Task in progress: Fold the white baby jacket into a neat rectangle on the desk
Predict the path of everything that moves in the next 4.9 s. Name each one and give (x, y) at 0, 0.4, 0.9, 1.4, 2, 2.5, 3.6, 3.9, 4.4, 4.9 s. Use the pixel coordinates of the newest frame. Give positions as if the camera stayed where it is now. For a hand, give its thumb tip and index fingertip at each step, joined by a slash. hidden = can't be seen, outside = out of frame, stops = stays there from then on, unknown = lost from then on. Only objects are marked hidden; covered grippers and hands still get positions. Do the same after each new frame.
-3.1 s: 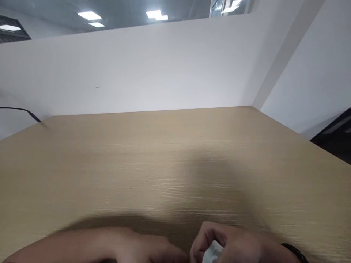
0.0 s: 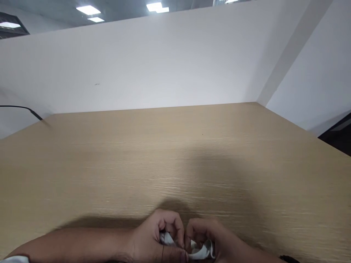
white patterned baby jacket: (194, 254) (194, 253) (190, 257) (191, 255) (193, 252) (191, 249) (191, 249) (186, 248) (191, 252) (191, 249)
left hand: (192, 262)/(177, 245) (189, 262)/(172, 245) outside/(175, 258) outside/(173, 262) (186, 262)/(178, 262) (183, 255)/(179, 250) outside/(177, 258) outside/(175, 252) outside/(178, 258) (185, 257)/(176, 256)
right hand: outside/(191, 255) outside outside outside/(190, 260) outside/(192, 262) outside/(192, 260) (188, 260)/(189, 254) (188, 250)/(191, 248) outside/(193, 260) outside/(190, 253)

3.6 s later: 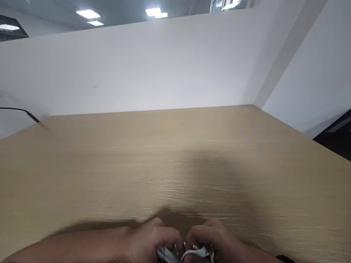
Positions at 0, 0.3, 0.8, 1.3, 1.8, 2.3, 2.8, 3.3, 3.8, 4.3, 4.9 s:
white patterned baby jacket: (189, 254) (185, 253) (190, 257) (189, 254) (189, 251) (189, 253) (188, 243) (186, 247) (189, 248) (184, 246) (185, 253)
left hand: outside outside/(174, 257) outside/(177, 262) (184, 262)/(174, 261) (187, 255)/(177, 251) (186, 259)/(184, 260) outside/(178, 250) (187, 253)/(176, 255) (187, 246)/(175, 246) (184, 245)/(174, 245) outside/(176, 251)
right hand: outside/(188, 258) (187, 254)/(189, 252) outside outside/(189, 257) outside/(189, 253) outside/(191, 249) (188, 254)/(188, 242) (186, 248)/(189, 245) outside/(192, 253) (187, 251)/(189, 251) (194, 255)/(193, 245)

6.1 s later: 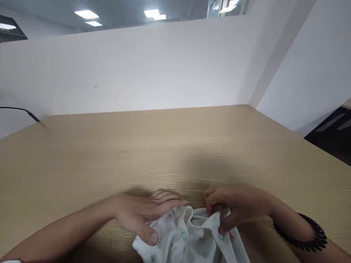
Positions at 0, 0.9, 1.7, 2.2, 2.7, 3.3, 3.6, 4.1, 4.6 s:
white patterned baby jacket: (189, 240) (188, 182) (185, 192) (192, 195) (190, 183) (188, 181) (188, 181) (188, 184) (190, 184)
left hand: (162, 259)/(191, 206) (163, 169)/(164, 165) (148, 168)/(136, 174) (127, 184)/(122, 188) unknown
right hand: (223, 236)/(214, 219) (216, 168)/(211, 169) (229, 192)/(224, 192) (268, 197)/(258, 197) (252, 144)/(249, 147) (196, 193)/(193, 184) (194, 168)/(189, 166) (194, 164)/(191, 164) (194, 159)/(192, 160)

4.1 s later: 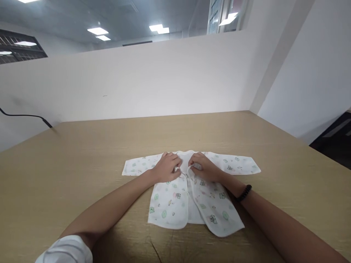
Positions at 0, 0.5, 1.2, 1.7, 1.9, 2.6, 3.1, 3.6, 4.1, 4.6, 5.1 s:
left hand: (178, 171)/(178, 170) (180, 160)/(177, 157) (182, 165)/(182, 169) (182, 165)/(183, 169) (183, 166)/(179, 172) (182, 166)/(177, 170) (179, 168)/(180, 168) (179, 168)/(185, 167) (181, 171)/(183, 169) (183, 179)/(179, 180) (184, 179)/(180, 180)
right hand: (194, 168)/(192, 169) (195, 164)/(192, 165) (188, 165)/(188, 165) (187, 166)/(187, 169) (187, 166)/(186, 169) (187, 165)/(186, 168) (187, 166)/(189, 173) (186, 174)/(191, 176) (191, 178)/(194, 180) (191, 176)/(189, 180) (190, 178)/(188, 179)

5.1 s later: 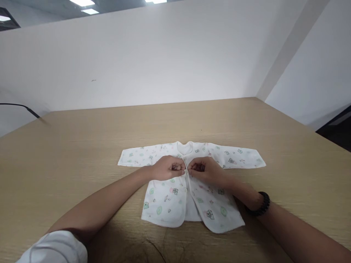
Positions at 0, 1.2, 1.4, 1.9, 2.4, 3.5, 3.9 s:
left hand: (185, 174)/(181, 175) (182, 168)/(176, 171) (181, 171)/(179, 170) (184, 170)/(187, 164) (184, 189)/(184, 185) (189, 187)/(185, 190) (187, 187)/(183, 190)
right hand: (192, 172)/(189, 174) (192, 170)/(191, 173) (191, 170)/(191, 172) (191, 170)/(187, 170) (192, 191)/(197, 193) (194, 188)/(194, 191) (193, 188)/(194, 190)

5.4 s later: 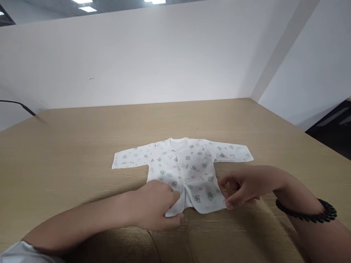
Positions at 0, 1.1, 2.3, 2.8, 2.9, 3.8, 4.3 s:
white patterned baby jacket: (183, 173) (183, 172) (182, 176) (181, 175) (181, 179) (174, 163) (177, 165)
left hand: (178, 216)/(168, 212) (177, 230)/(181, 211) (154, 152)/(152, 144) (137, 152)/(135, 148) (124, 163)/(129, 159) (111, 176)/(114, 175) (152, 188)/(165, 154)
right hand: (228, 207)/(232, 198) (210, 209)/(210, 210) (218, 147)/(218, 143) (228, 146)/(227, 146) (232, 154)/(231, 160) (236, 167)/(250, 176) (231, 168)/(237, 166)

